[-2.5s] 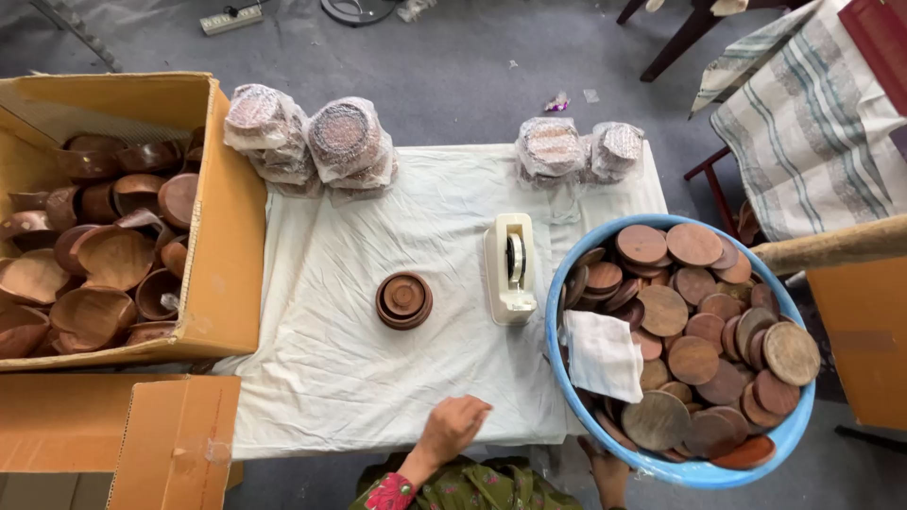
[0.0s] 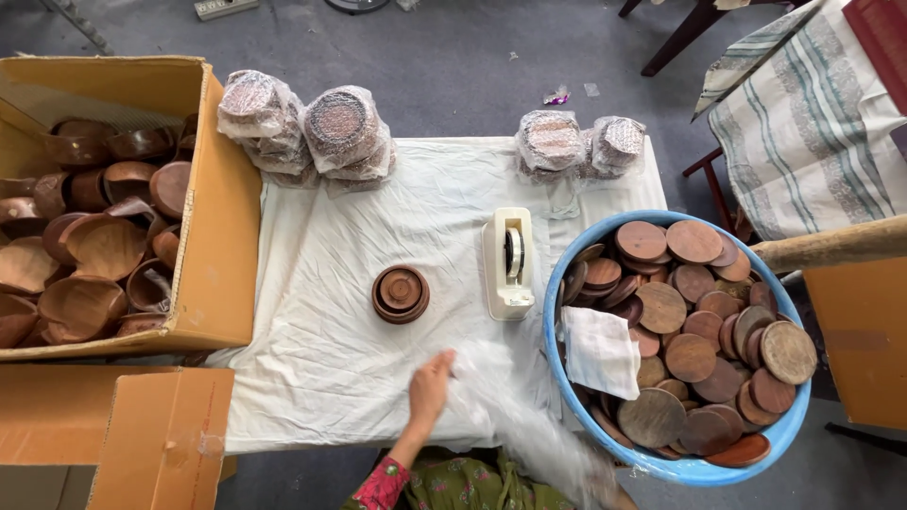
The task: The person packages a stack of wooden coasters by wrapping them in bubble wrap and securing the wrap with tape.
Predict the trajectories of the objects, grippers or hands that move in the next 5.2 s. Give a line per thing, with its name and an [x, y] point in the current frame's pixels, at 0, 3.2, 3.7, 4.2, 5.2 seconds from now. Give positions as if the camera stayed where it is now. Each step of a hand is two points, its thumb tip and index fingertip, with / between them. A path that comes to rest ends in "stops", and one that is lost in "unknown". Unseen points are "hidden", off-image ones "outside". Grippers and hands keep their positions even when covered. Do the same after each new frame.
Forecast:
clear bubble wrap sheet: [522, 418] [388, 378] [381, 379] [371, 368] [387, 358]
left hand: [448, 354]/[452, 362] [362, 365]/[376, 358] [354, 364]/[371, 358] [347, 352]/[366, 346] [346, 363]/[346, 355]

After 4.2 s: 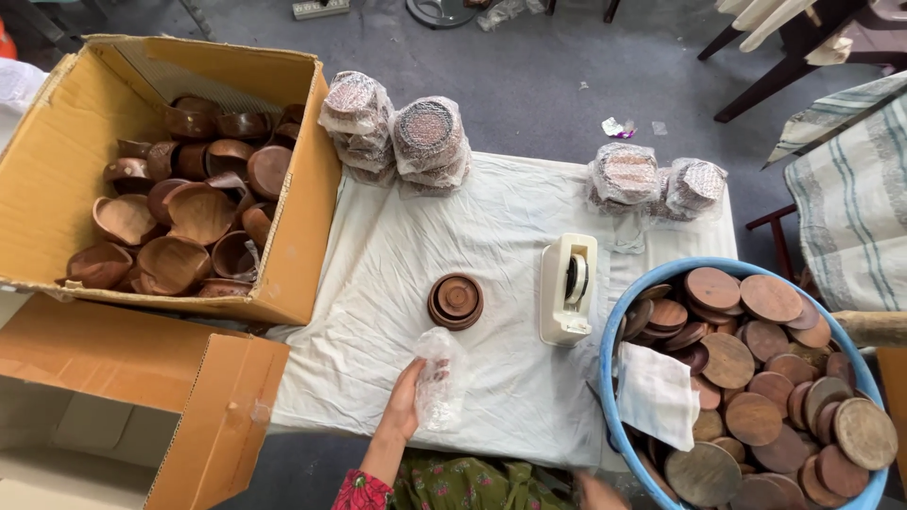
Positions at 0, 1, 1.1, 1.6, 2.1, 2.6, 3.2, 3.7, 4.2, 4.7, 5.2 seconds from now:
clear bubble wrap sheet: [441, 380] [467, 373] [468, 377] [437, 387] [441, 397] [444, 378] [443, 379] [426, 370] [419, 374] [411, 368] [452, 363]
left hand: [421, 360]/[438, 358] [427, 372]/[425, 363] [424, 363]/[423, 358] [434, 363]/[435, 340] [429, 355]/[428, 354] [427, 357]/[424, 345] [423, 352]/[418, 348] [420, 352]/[413, 351] [401, 337]/[394, 337] [407, 322]/[403, 320] [419, 353]/[421, 347]
right hand: [569, 479]/[565, 467] [515, 341]/[516, 326] [511, 349]/[523, 328] [434, 386]/[437, 355] [461, 376]/[462, 367] [477, 361]/[476, 355] [476, 353]/[477, 344] [435, 364]/[447, 358] [446, 368]/[456, 369] [419, 369]/[433, 342] [474, 344]/[481, 323]

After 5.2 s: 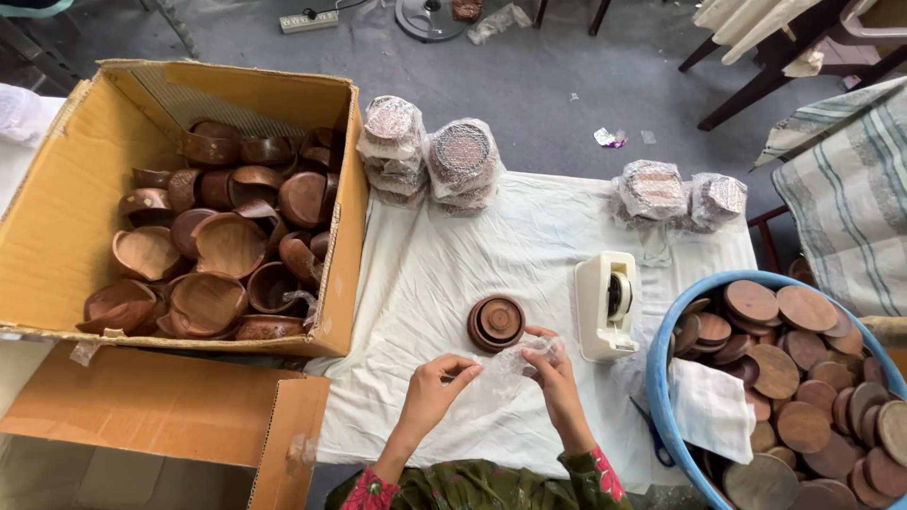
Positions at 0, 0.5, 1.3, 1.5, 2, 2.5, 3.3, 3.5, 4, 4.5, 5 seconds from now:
clear bubble wrap sheet: [507, 375] [490, 362] [473, 377] [477, 380] [486, 400] [475, 410] [499, 399] [494, 399] [488, 396] [491, 420] [494, 405]
left hand: [477, 369]/[474, 362] [465, 350]/[472, 351] [430, 340]/[435, 341] [428, 339]/[428, 339] [430, 358]/[428, 354] [489, 374]/[480, 359] [470, 351]/[461, 337] [464, 350]/[454, 341] [449, 351]/[439, 335] [473, 361]/[475, 346] [490, 351]/[479, 339]
right hand: [524, 353]/[527, 330] [492, 374]/[501, 351] [513, 372]/[535, 328] [528, 363]/[541, 333] [555, 361]/[569, 358] [522, 387]/[513, 365] [538, 364]/[532, 380] [532, 373]/[547, 354] [531, 379]/[536, 373] [545, 359]/[539, 354] [525, 361]/[537, 331]

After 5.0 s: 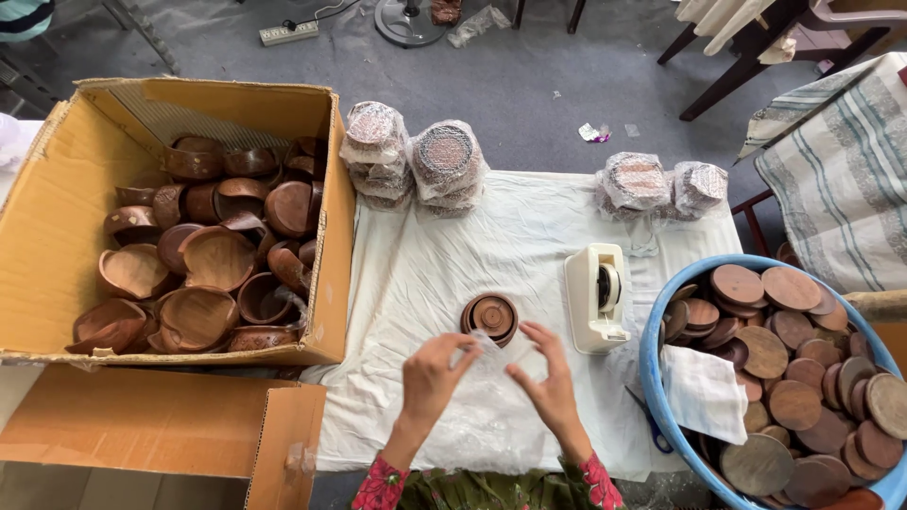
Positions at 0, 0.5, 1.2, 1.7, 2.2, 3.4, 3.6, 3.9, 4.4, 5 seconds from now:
clear bubble wrap sheet: [485, 404] [522, 393] [487, 417] [517, 419] [534, 426] [589, 449] [581, 442] [551, 425] [538, 402] [479, 398]
left hand: [478, 350]/[468, 339] [460, 356]/[454, 338] [505, 353]/[493, 328] [478, 401]/[481, 384] [503, 409]/[504, 395] [584, 445]/[546, 434] [579, 427]/[540, 426] [518, 397]/[502, 408] [477, 374]/[459, 392] [478, 345]/[473, 332]
right hand: [513, 359]/[524, 328] [577, 323]/[574, 315] [485, 373]/[488, 328] [564, 322]/[568, 318] [561, 324]/[566, 321] [547, 323]/[548, 313] [536, 327]/[536, 315] [557, 316]/[562, 311] [586, 311]/[593, 308] [480, 382]/[483, 352]

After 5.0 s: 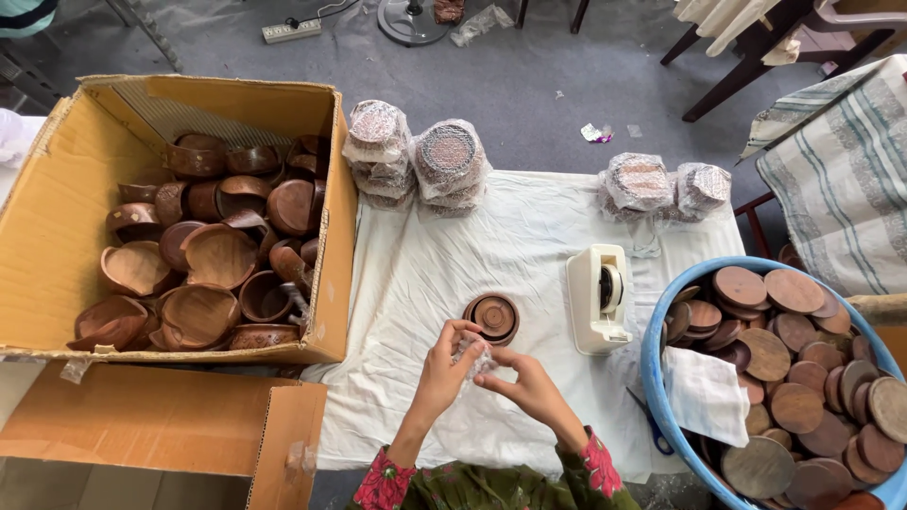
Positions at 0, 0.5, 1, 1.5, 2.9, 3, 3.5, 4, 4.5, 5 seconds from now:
clear bubble wrap sheet: [479, 397] [490, 405] [469, 399] [466, 396] [452, 385] [453, 381] [487, 378] [509, 381] [510, 382] [488, 390]
left hand: [478, 343]/[473, 330] [493, 379]/[475, 366] [429, 329]/[432, 332] [423, 311]/[414, 306] [443, 294]/[430, 292] [443, 293]/[429, 290] [507, 318]/[498, 310] [434, 338]/[440, 340] [494, 377]/[444, 337] [437, 361]/[415, 343]
right hand: [480, 380]/[483, 350] [494, 367]/[495, 365] [499, 380]/[504, 372] [531, 385]/[531, 383] [508, 377]/[515, 366] [515, 377]/[530, 369] [477, 352]/[496, 316] [517, 327]/[518, 330] [534, 335]/[533, 318] [538, 329]/[537, 318]

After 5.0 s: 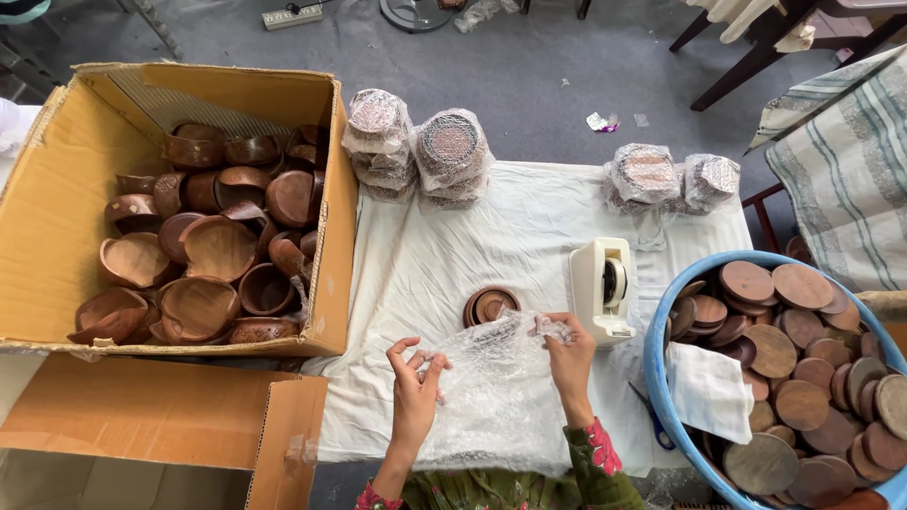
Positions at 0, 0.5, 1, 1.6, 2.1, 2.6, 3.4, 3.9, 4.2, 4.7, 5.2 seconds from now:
clear bubble wrap sheet: [493, 390] [460, 395] [435, 372] [409, 366] [437, 370] [471, 358] [439, 355] [433, 347] [433, 347] [462, 368] [455, 359]
stack of wooden coasters in round holder: [492, 315] [492, 315] [492, 315] [491, 313] [500, 349] [484, 358] [499, 359] [494, 373] [468, 359] [447, 357] [447, 360]
left hand: [442, 359]/[421, 341] [414, 339]/[406, 328] [484, 387]/[482, 357] [432, 359]/[412, 329] [470, 344]/[455, 307] [485, 346]/[477, 318] [455, 347]/[446, 318] [485, 382]/[496, 363] [472, 377]/[459, 347] [456, 371]/[434, 352] [447, 364]/[437, 347]
right hand: [545, 328]/[544, 317] [513, 348]/[510, 342] [493, 345]/[485, 330] [476, 345]/[489, 292] [492, 381]/[500, 324] [467, 394]/[480, 339] [490, 388]/[500, 337] [497, 386]/[495, 343] [498, 346]/[495, 323] [496, 365]/[500, 365] [484, 363]/[487, 335]

